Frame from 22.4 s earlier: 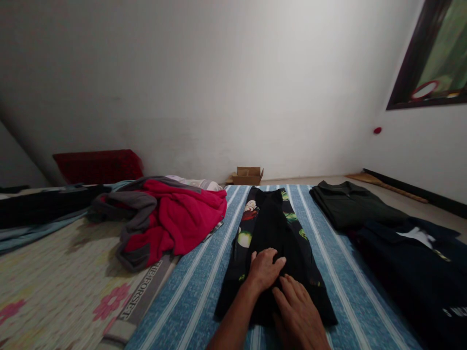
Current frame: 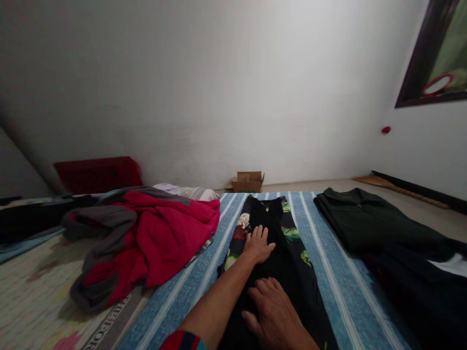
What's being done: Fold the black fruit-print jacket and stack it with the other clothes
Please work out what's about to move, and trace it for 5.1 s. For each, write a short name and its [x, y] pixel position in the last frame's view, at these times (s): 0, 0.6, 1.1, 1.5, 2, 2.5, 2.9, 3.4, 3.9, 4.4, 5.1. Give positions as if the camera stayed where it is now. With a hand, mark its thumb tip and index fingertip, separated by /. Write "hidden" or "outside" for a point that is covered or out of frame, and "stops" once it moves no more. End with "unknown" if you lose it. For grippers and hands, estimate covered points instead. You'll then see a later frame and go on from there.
left hand: [274, 244]/[266, 229] [275, 244]/[267, 228] [271, 265]/[268, 250] outside/[260, 319] outside/[253, 343] outside/[255, 341] outside/[255, 331] outside/[256, 329] outside/[257, 333] outside/[267, 330] [279, 290]/[281, 289]
right hand: [247, 316]/[248, 305] [247, 315]/[250, 306] [251, 314]/[251, 300] outside/[268, 342] outside outside/[256, 346] outside/[256, 341] outside/[258, 339] outside/[257, 336] [292, 323]/[290, 301] [296, 288]/[299, 288]

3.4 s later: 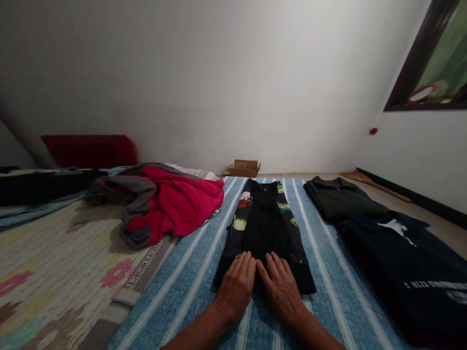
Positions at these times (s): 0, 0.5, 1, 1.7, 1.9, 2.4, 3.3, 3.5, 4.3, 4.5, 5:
left hand: [245, 278]/[256, 260] [244, 281]/[256, 261] [260, 264]/[264, 256] [271, 241]/[273, 240] [274, 239]/[273, 241] [277, 225]/[273, 235] [264, 225]/[263, 230] [264, 222]/[262, 229] [272, 219]/[266, 230] [272, 216]/[268, 229] [269, 220]/[270, 230]
right hand: [265, 276]/[257, 262] [262, 276]/[257, 262] [281, 252]/[280, 242] [283, 239]/[286, 239] [284, 237]/[288, 237] [273, 234]/[271, 239] [274, 221]/[275, 222] [273, 223]/[275, 221] [272, 223]/[272, 224] [272, 223]/[271, 226] [276, 231]/[272, 227]

